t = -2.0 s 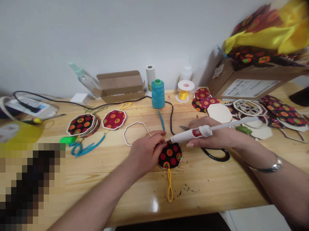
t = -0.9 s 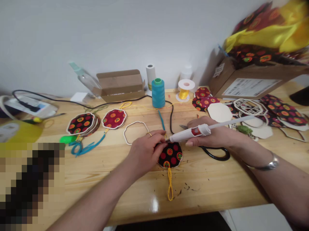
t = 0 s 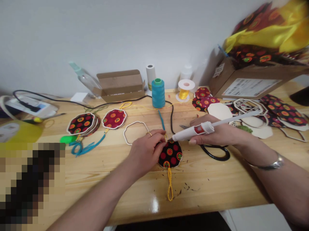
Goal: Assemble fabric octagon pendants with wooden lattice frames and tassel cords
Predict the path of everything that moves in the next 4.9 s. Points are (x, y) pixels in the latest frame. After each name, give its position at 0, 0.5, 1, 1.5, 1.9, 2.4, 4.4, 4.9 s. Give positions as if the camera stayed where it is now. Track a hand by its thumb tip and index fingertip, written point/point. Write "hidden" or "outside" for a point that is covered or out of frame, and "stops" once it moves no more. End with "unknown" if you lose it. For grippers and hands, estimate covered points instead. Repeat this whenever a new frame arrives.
white hot glue gun: (196, 130) (195, 131) (195, 131) (201, 123) (203, 120) (202, 122) (290, 63) outside
left hand: (163, 142)/(165, 144) (164, 143)/(167, 144) (164, 143)/(167, 143) (163, 141)/(164, 140) (162, 141)/(168, 140) (162, 143)/(168, 141) (184, 179)/(180, 141) outside
right hand: (188, 143)/(200, 139) (188, 144)/(200, 140) (188, 142)/(200, 138) (193, 134)/(203, 133) (192, 129)/(202, 129) (191, 130)/(201, 130) (243, 77)/(246, 73) (268, 66)/(253, 65)

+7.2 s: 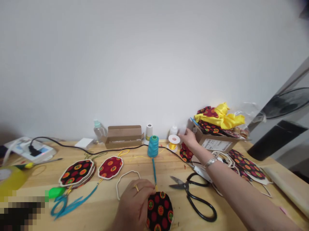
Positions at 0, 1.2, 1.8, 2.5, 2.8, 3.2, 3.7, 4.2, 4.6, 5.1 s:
translucent glue bottle with green label: hidden (172, 193) (192, 166) (190, 169) (190, 169) (189, 170) (190, 170) (189, 171) (183, 178) (185, 179)
black patterned fabric pendant with yellow loop and blue tassel: (159, 210) (156, 210) (162, 212) (165, 211) (167, 211) (167, 210) (168, 210) (169, 211) (161, 213) (162, 212)
left hand: (147, 194)/(156, 195) outside/(173, 222) (155, 195)/(159, 199) (159, 207)/(163, 200) (164, 215)/(165, 200) (165, 216)/(165, 200) (168, 220)/(168, 200) (169, 226)/(168, 198) (149, 197)/(154, 177) (151, 201)/(154, 177)
right hand: (178, 130)/(180, 128) (175, 198)/(164, 202) (185, 171)/(184, 158) (185, 170)/(183, 166) (185, 171)/(182, 167) (185, 171)/(183, 170) (185, 171)/(183, 173) (183, 173)/(182, 169) (177, 182)/(178, 173) (177, 182)/(179, 175)

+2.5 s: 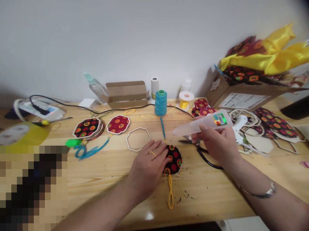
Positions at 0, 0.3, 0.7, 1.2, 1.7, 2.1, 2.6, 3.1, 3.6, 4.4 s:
translucent glue bottle with green label: (205, 124) (205, 124) (204, 125) (205, 126) (203, 127) (195, 133) (197, 134) (194, 136) stops
left hand: (167, 157)/(170, 151) (171, 163)/(172, 151) (173, 163)/(173, 151) (175, 166)/(176, 152) (177, 170)/(176, 150) (156, 148)/(161, 133) (159, 151)/(161, 132) (166, 170)/(165, 132) (165, 176)/(167, 134) (167, 174)/(166, 134)
right hand: (199, 125)/(195, 122) (199, 127)/(195, 122) (199, 126)/(195, 126) (199, 126)/(195, 128) (196, 128)/(194, 125) (188, 137)/(188, 129) (187, 137)/(189, 131) (183, 141)/(185, 135) (182, 143)/(183, 136) (182, 141)/(186, 141)

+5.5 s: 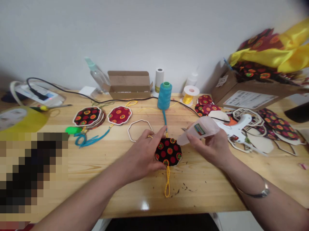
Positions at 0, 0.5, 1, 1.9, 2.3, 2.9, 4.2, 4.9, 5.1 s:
translucent glue bottle with green label: (198, 130) (201, 130) (188, 135) (185, 135) (187, 133) (185, 134) (186, 133) stops
left hand: (166, 166)/(168, 126) (167, 167)/(168, 126) (160, 149)/(158, 133) (159, 149)/(158, 149) stops
right hand: (188, 134)/(195, 138) (190, 133)/(193, 132) (178, 141)/(181, 131) (175, 141)/(179, 134) (176, 139)/(179, 134) (175, 140)/(180, 137) (176, 138)/(180, 139) (176, 139)/(183, 139) (176, 138)/(184, 140)

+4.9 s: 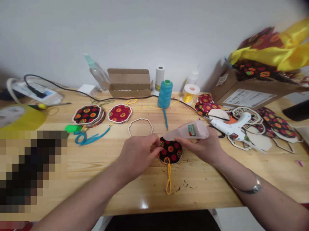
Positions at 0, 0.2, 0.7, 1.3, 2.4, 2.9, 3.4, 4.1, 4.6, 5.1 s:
translucent glue bottle with green label: (188, 131) (188, 130) (186, 132) (186, 133) (197, 128) (196, 127) (198, 126) (200, 126) (202, 128) (202, 135)
left hand: (160, 147)/(158, 148) (160, 147)/(158, 148) (159, 148)/(158, 149) (160, 147)/(158, 148) (169, 168)/(166, 156) (165, 164)/(164, 157) (164, 160)/(164, 155) (164, 158)/(162, 155) stops
right hand: (177, 137)/(184, 137) (177, 135)/(185, 138) (174, 137)/(182, 139) (174, 139)/(182, 139) (184, 134)/(193, 136) (184, 134)/(191, 135) (187, 132)/(194, 134) (188, 133)/(195, 134) (190, 135)/(196, 136) (189, 143)/(197, 143)

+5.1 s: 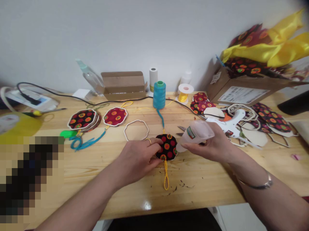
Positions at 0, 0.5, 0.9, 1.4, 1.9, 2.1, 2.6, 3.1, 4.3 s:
translucent glue bottle with green label: (195, 135) (191, 139) (196, 132) (197, 128) (199, 125) (196, 125) (207, 123) (189, 142) (187, 143)
left hand: (160, 157)/(159, 153) (160, 158)/(159, 153) (160, 158)/(159, 154) (160, 158)/(159, 154) (159, 158)/(158, 155) (159, 157)/(158, 154) (154, 152)/(158, 152) (157, 157)/(155, 157) (157, 157)/(157, 157)
right hand: (183, 143)/(190, 143) (179, 151)/(185, 147) (184, 143)/(190, 141) (185, 137)/(192, 134) (185, 132)/(192, 131) (184, 133)/(191, 133) (190, 129)/(197, 125) (177, 153)/(181, 147) (175, 155)/(181, 147)

